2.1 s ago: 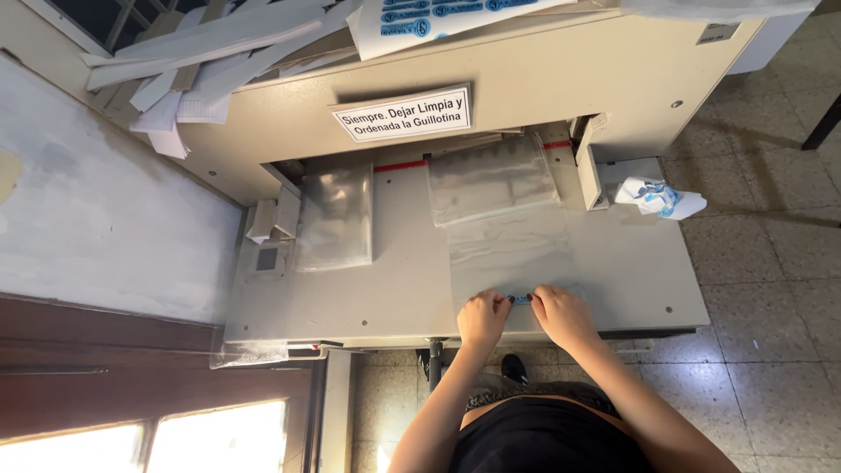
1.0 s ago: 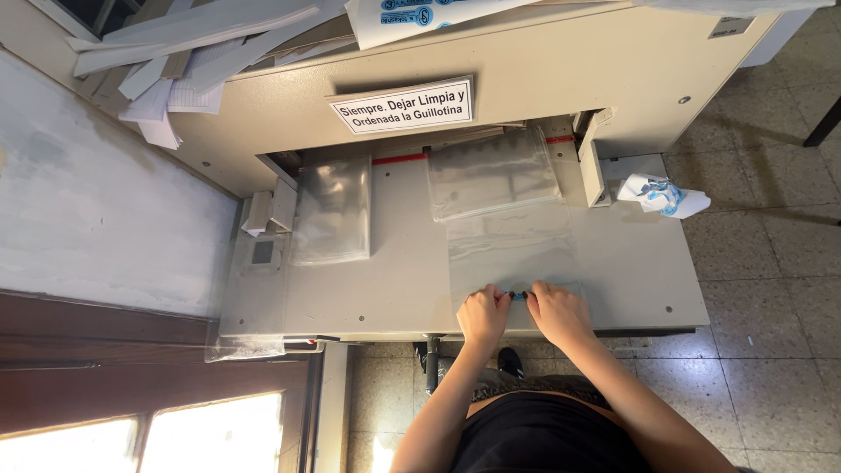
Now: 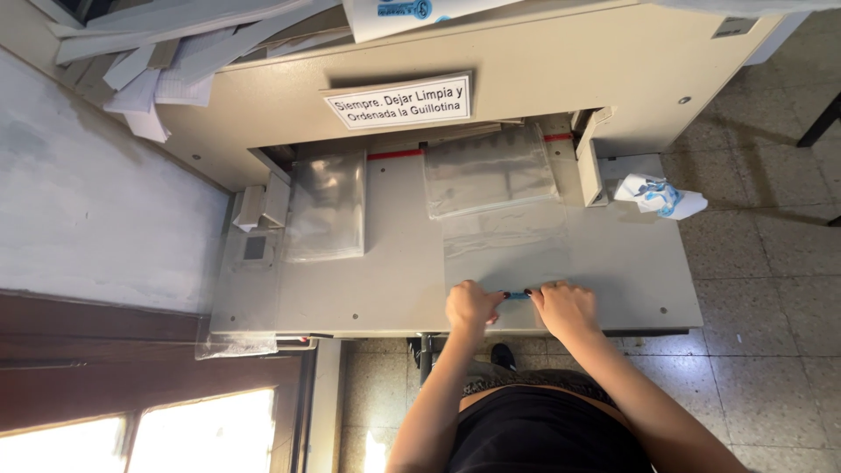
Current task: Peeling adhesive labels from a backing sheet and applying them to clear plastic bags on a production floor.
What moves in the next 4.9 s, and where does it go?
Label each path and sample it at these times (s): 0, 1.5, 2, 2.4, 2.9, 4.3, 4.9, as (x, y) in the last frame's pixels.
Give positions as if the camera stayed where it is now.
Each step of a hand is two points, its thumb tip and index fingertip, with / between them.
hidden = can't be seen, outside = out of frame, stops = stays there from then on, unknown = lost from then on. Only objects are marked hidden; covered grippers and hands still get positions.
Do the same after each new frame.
blue adhesive label: (516, 294) (510, 293) (510, 293) (515, 302) (521, 300) (543, 234) (520, 289)
clear plastic bag: (507, 267) (511, 264) (510, 262) (512, 267) (513, 269) (535, 244) (529, 282)
left hand: (507, 297)/(493, 313) (456, 227)/(434, 209) (475, 221)/(468, 194) (457, 203)/(475, 186) (492, 336)/(507, 274) (446, 210)/(437, 207) (484, 293)/(481, 295)
right hand: (531, 292)/(550, 300) (562, 234)/(571, 219) (553, 248)/(570, 234) (563, 261)/(574, 247) (575, 260)/(578, 253) (579, 279)/(577, 279) (570, 285)/(582, 284)

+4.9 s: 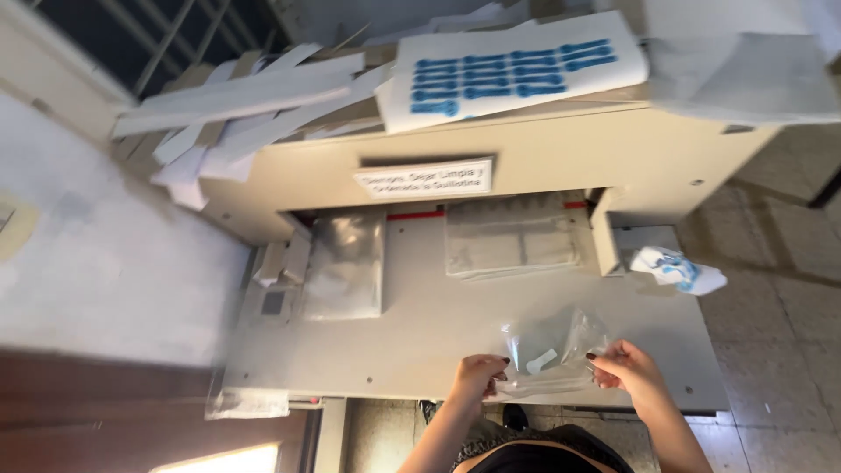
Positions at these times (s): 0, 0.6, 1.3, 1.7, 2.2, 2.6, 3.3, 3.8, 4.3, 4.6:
blue adhesive label: (541, 361) (444, 329) (433, 357) (452, 322) hidden hidden hidden (421, 288) (421, 288) (414, 279)
clear plastic bag: (549, 352) (457, 332) (479, 321) (494, 287) (521, 279) (523, 300) (470, 308) (411, 290) (411, 290) (403, 274)
stack of clear plastic bags: (344, 267) (344, 267) (344, 267) (345, 263) (434, 311) (462, 310) (458, 312) (356, 285) (345, 272) (345, 272)
left hand: (505, 365)/(502, 367) (387, 360)/(396, 360) (368, 316)/(380, 312) (372, 297)/(362, 280) (475, 330)/(476, 329) (525, 348)/(494, 316) (430, 299)/(427, 320) (337, 289)/(318, 276) (456, 300)/(440, 270) (405, 292)/(411, 287)
right hand: (593, 360)/(606, 359) (520, 331)/(509, 300) (524, 300)/(526, 303) (546, 285)/(547, 281) (542, 312)/(538, 295) (538, 316)/(531, 297) (470, 314)/(477, 296) (509, 262)/(513, 245) (552, 268)/(550, 253) (533, 291)/(527, 276)

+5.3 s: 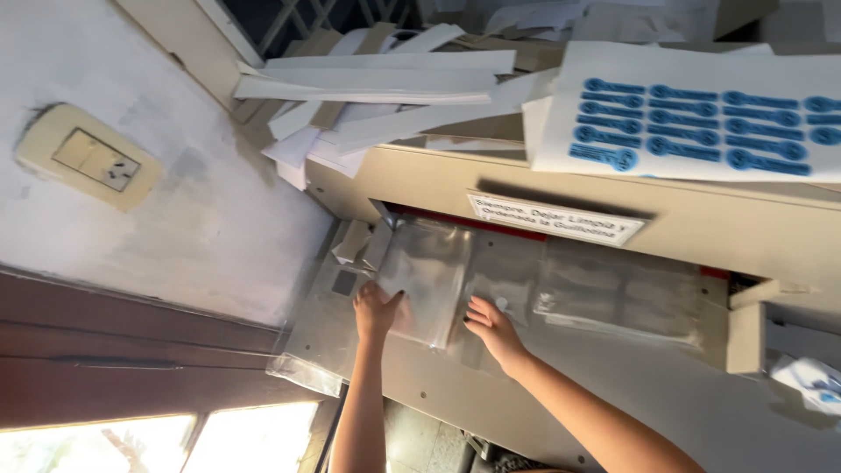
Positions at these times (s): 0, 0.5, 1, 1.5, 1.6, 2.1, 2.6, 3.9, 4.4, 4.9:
clear plastic bag: (491, 300) (474, 296) hidden hidden hidden hidden hidden hidden hidden hidden
stack of clear plastic bags: (423, 282) (435, 278) (457, 341) (512, 364) (515, 367) (536, 388) (540, 392) (549, 383) stops
left hand: (400, 290)/(374, 282) (409, 291)/(401, 280) (410, 333)/(439, 327) (476, 380)/(465, 369) (492, 393)/(488, 380) (495, 368)/(488, 356) (483, 404)/(479, 378) (510, 378)/(518, 363) (509, 365)/(513, 368) (510, 370)/(510, 375)
right hand: (467, 323)/(476, 299) (436, 282)/(458, 276) (484, 358)/(488, 343) (539, 386)/(547, 379) (546, 391)/(553, 388) (549, 380)/(567, 351) (554, 397)/(563, 376) (574, 371)/(579, 365) (564, 371)/(573, 356) (564, 372)/(569, 352)

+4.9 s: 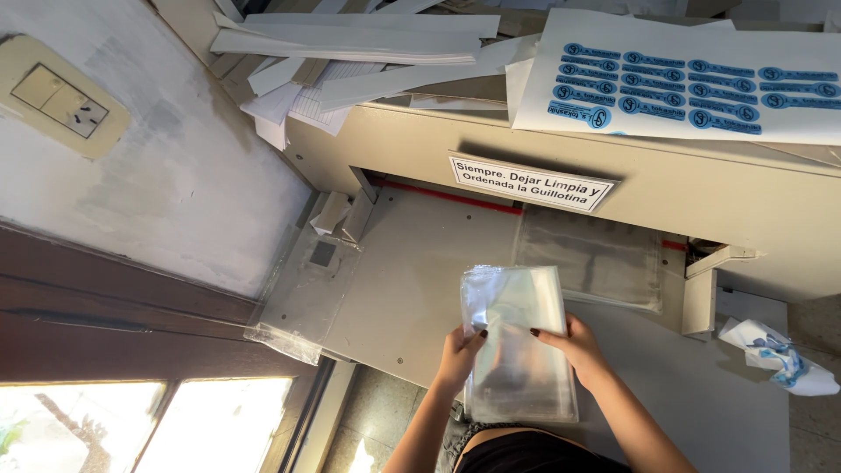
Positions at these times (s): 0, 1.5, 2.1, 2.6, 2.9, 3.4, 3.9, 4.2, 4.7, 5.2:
stack of clear plastic bags: (516, 343) (399, 239) stops
thin bundle of clear plastic bags: (589, 259) (597, 262) (602, 265) (615, 275) (588, 341) (594, 357) (585, 337) (581, 355) (591, 350) (592, 351)
left hand: (484, 333)/(484, 338) (522, 280)/(514, 264) (527, 276)/(516, 264) (522, 283)/(525, 280) (507, 289)/(511, 295) (565, 333)/(570, 303) (580, 333)/(561, 288) (556, 317)/(523, 279) (552, 280)/(532, 248) (544, 342)/(539, 307)
right hand: (535, 333)/(540, 316) (654, 314)/(667, 298) (642, 301)/(677, 291) (630, 314)/(645, 310) (637, 343)/(634, 347) (670, 346)/(649, 327) (590, 321)/(612, 295) (631, 327)/(654, 305) (637, 295)/(654, 272) (660, 359)/(662, 334)

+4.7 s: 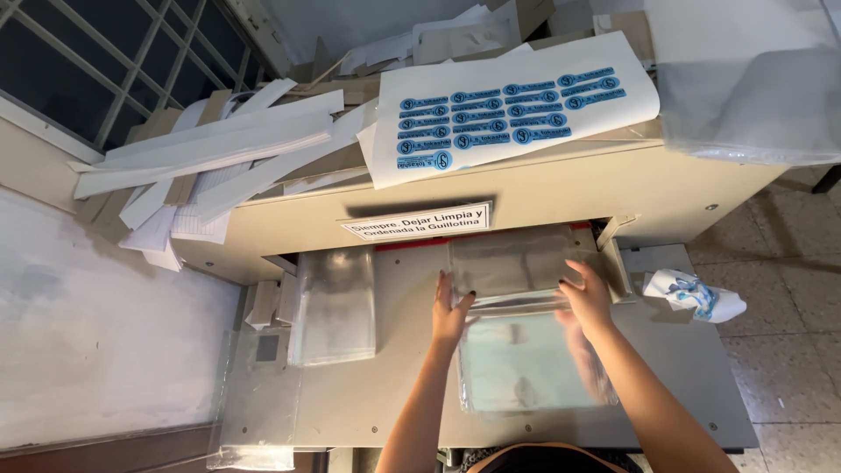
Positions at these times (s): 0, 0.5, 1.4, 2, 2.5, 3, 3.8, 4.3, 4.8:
thin bundle of clear plastic bags: (535, 355) (531, 356) (533, 363) (542, 382) stops
left hand: (481, 300)/(456, 275) (490, 365)/(472, 334) (515, 421)/(516, 406) (513, 444)/(514, 436) (531, 454)/(533, 451) (538, 445)/(530, 444) outside (546, 460)/(552, 444) (542, 463)/(544, 458)
right hand: (558, 287)/(565, 261) (598, 338)/(592, 314) (611, 393)/(601, 369) (605, 460)/(592, 433) (601, 463)/(597, 447) (607, 456)/(601, 446) (624, 429)/(620, 428) (611, 437)/(609, 437) (605, 472)/(590, 443)

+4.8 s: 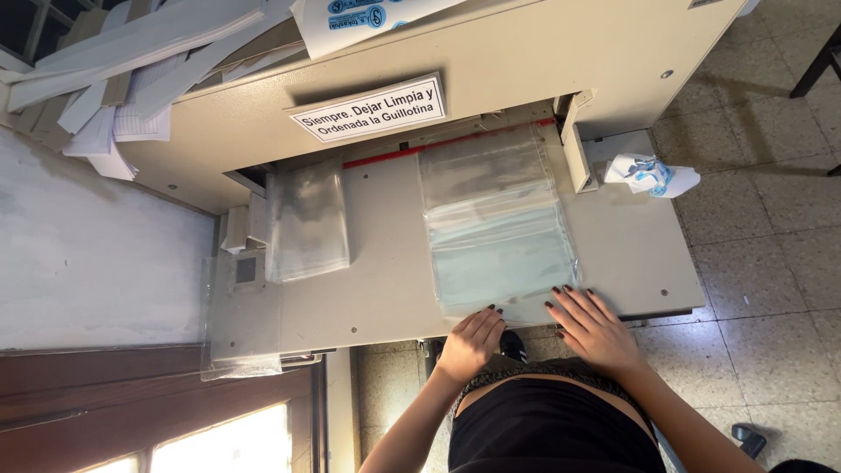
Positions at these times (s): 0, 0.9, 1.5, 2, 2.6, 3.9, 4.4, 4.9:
blue adhesive label: (357, 18) (357, 18) (357, 18) (357, 18) (359, 4) (511, 317) (515, 292) (511, 297)
left hand: (501, 327)/(503, 323) (502, 331)/(504, 313) (362, 100)/(355, 79) (380, 48)/(373, 31) (355, 16)/(362, 13) (517, 334)/(511, 285) (497, 308)/(498, 291) (499, 304)/(497, 303)
right hand: (560, 331)/(545, 306) (567, 326)/(555, 302) (561, 294)/(551, 269) (565, 293)/(558, 272) (581, 313)/(574, 292) (517, 319)/(508, 308) (531, 299)/(535, 290) (517, 299)/(524, 293)

